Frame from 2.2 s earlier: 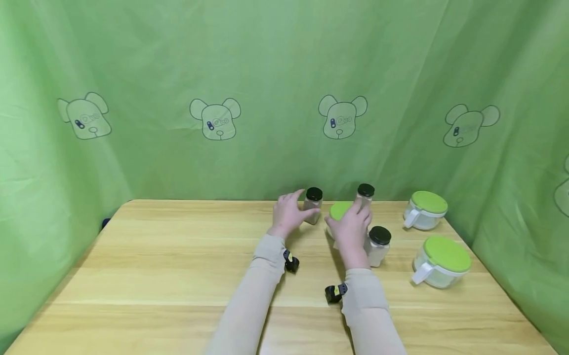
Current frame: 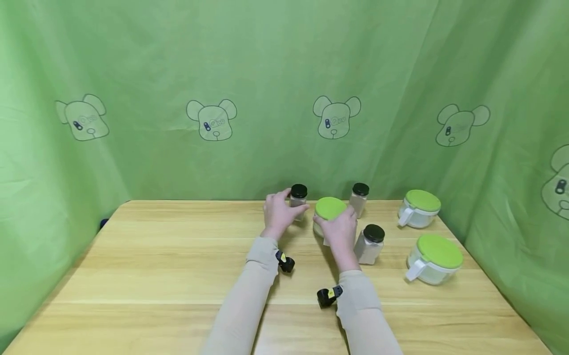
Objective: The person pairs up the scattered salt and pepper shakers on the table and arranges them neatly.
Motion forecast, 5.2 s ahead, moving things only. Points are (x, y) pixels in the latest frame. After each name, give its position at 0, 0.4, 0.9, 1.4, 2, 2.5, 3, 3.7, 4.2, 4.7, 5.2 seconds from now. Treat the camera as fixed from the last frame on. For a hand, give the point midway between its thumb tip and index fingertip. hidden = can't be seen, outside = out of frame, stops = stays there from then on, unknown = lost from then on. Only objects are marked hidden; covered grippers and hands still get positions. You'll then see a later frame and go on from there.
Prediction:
glass shaker with black lid: (298, 201) (294, 201) (279, 199) (265, 201) (249, 209) (232, 215) (217, 220) (192, 224) (171, 222) (165, 225) (161, 228)
green-lidded seasoning jar with handle: (330, 217) (328, 214) (318, 214) (305, 213) (291, 217) (279, 223) (271, 227) (257, 231) (246, 234) (227, 236) (214, 236)
left hand: (315, 197) (310, 196) (296, 194) (282, 196) (267, 203) (251, 210) (237, 214) (210, 218) (191, 218) (186, 221) (182, 224)
right hand: (344, 211) (343, 208) (333, 207) (319, 206) (305, 210) (293, 214) (286, 218) (271, 225) (260, 227) (242, 228) (232, 227)

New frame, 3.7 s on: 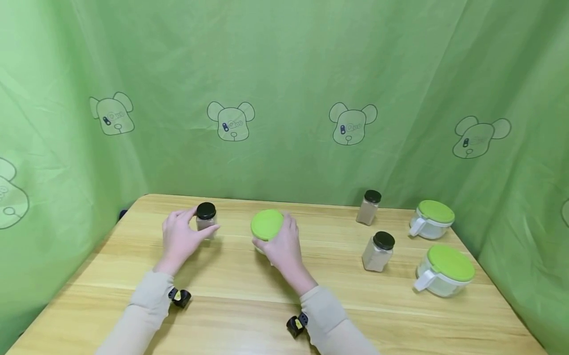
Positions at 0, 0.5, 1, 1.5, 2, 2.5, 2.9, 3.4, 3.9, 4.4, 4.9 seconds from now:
glass shaker with black lid: (207, 220) (188, 217) (182, 219) (178, 222) (173, 224) (169, 224) (168, 228) (169, 231) (166, 233) stops
green-lidded seasoning jar with handle: (269, 231) (258, 233) (239, 234) (227, 233) (221, 230) (209, 233) (204, 236) (200, 239) stops
left hand: (224, 216) (206, 214) (201, 217) (197, 219) (192, 220) (187, 220) (186, 224) stops
right hand: (282, 226) (272, 227) (254, 227) (245, 225) (237, 221) (226, 224) (221, 229) (217, 230) stops

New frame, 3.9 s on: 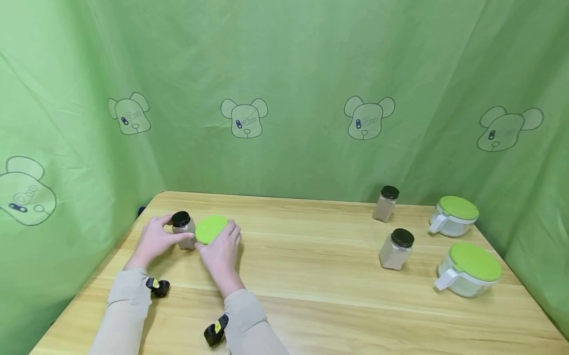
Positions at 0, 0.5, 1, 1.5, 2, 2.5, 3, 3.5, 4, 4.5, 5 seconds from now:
left hand: (202, 224) (201, 224) (200, 224) (201, 225) (200, 223) (195, 211) (207, 205) (236, 216) (259, 231) (279, 246) (288, 251)
right hand: (229, 229) (229, 230) (228, 229) (227, 229) (231, 214) (233, 213) (245, 226) (265, 245) (296, 266) (321, 264) (340, 263)

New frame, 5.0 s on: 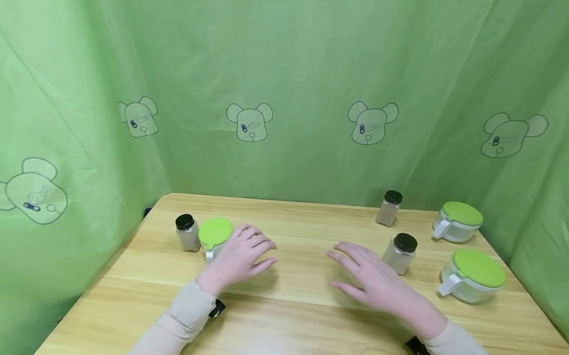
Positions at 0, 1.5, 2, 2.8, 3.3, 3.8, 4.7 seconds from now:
green-lidded seasoning jar with handle: (473, 276) (473, 276) (473, 276) (473, 276) (466, 269) (462, 266) (460, 264)
left hand: (291, 253) (365, 245) (389, 243) (409, 245) (407, 247) (412, 244) (417, 247)
right hand: (343, 266) (422, 247) (459, 244) (479, 251) (479, 252) (479, 253) (475, 257)

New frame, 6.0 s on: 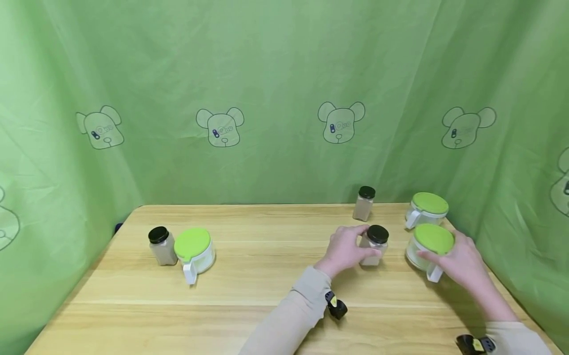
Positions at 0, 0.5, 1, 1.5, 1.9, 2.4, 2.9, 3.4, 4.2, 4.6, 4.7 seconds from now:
glass shaker with black lid: (373, 246) (370, 240) (363, 237) (356, 236) (347, 236) (334, 237) (319, 236) (306, 235) (286, 233) (278, 233) (276, 234)
green-lidded seasoning jar with handle: (431, 248) (427, 245) (422, 245) (414, 246) (409, 246) (399, 246) (383, 244) (369, 240) (351, 239) (338, 238) (336, 238)
left hand: (388, 237) (383, 232) (377, 228) (371, 228) (363, 228) (349, 228) (336, 229) (322, 228) (301, 226) (293, 226) (291, 226)
right hand: (448, 239) (443, 236) (438, 237) (427, 238) (422, 239) (413, 238) (397, 236) (383, 232) (366, 230) (353, 229) (351, 229)

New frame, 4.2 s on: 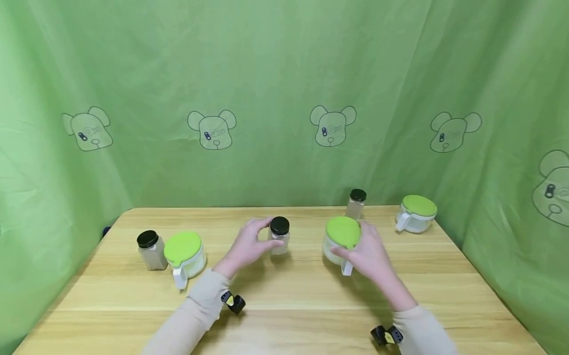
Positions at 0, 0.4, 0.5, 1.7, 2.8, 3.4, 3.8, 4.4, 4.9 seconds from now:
glass shaker with black lid: (278, 236) (270, 236) (268, 236) (257, 241) (250, 245) (247, 247) (245, 247) stops
green-lidded seasoning jar with handle: (342, 242) (330, 240) (328, 240) (300, 238) (290, 245) (284, 246) (279, 249) (277, 248) (277, 245)
left hand: (293, 228) (285, 229) (283, 229) (271, 232) (265, 237) (261, 239) stops
right hand: (357, 233) (344, 232) (343, 232) (316, 230) (305, 236) (300, 239) (296, 240) stops

